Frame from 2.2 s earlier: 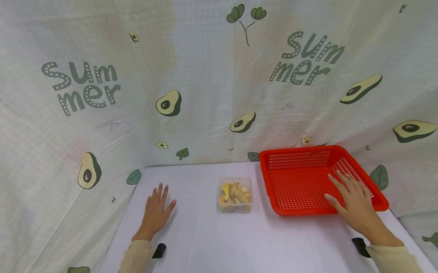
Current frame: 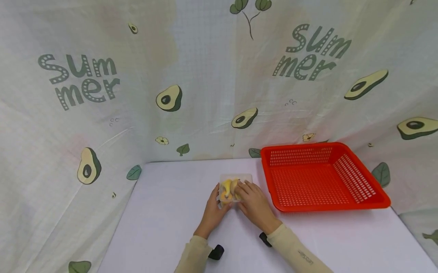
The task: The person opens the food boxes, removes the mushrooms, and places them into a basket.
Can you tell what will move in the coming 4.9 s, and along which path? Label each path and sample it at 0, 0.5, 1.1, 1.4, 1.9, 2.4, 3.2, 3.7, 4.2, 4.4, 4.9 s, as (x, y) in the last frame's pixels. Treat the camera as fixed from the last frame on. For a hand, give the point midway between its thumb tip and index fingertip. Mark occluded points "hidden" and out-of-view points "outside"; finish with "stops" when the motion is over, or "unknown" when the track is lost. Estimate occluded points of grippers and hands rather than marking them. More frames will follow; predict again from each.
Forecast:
right hand: (238, 199) (237, 199) (237, 199) (237, 199) (237, 198) (239, 182) (246, 164) (245, 165) (243, 169) (243, 170) (232, 183)

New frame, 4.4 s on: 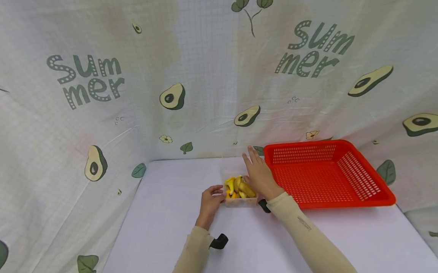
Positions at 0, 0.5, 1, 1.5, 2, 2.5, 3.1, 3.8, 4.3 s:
yellow chanterelle mushroom: (231, 184) (231, 184) (229, 185) (230, 186) (235, 181) (262, 174) (307, 169) (328, 195) (328, 195)
right hand: (245, 167) (235, 180) (230, 185) (233, 186) (240, 185) (268, 178) (317, 173) (332, 173) (285, 183)

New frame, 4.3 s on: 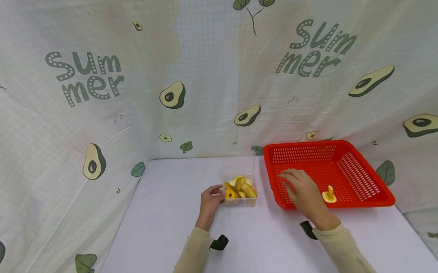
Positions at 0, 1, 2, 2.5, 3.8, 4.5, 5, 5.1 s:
tan thick-stemmed mushroom: (245, 187) (241, 184) (242, 184) (243, 183) (313, 169) (313, 190) stops
right hand: (285, 183) (243, 190) (243, 187) (244, 181) (318, 165) (305, 169) (256, 184) (251, 188)

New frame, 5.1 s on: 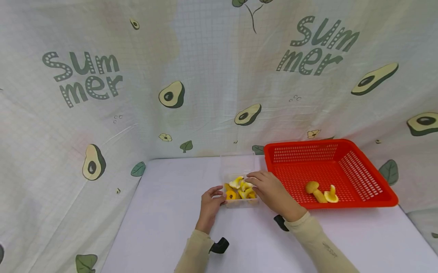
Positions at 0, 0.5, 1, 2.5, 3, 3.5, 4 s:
slender yellow chanterelle mushroom: (246, 192) (243, 194) (243, 193) (255, 176) (283, 171) (305, 172) (289, 194)
right hand: (251, 188) (242, 198) (242, 199) (260, 179) (289, 173) (312, 172) (290, 180)

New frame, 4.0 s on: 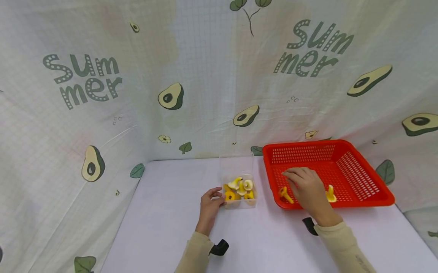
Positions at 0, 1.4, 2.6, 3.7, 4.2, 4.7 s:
yellow mushroom with white gills: (235, 184) (234, 183) (235, 185) (236, 180) (252, 176) (280, 171)
right hand: (288, 180) (242, 186) (241, 186) (244, 183) (262, 179) (293, 176)

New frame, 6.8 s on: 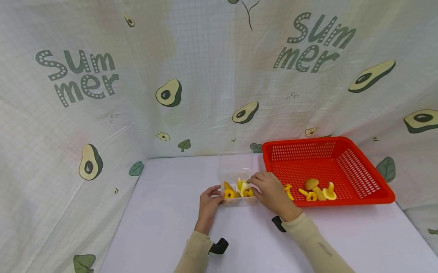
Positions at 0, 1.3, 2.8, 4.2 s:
yellow mushroom with white gills: (240, 184) (239, 185) (242, 178) (301, 175)
right hand: (251, 189) (239, 184) (246, 183) (309, 180)

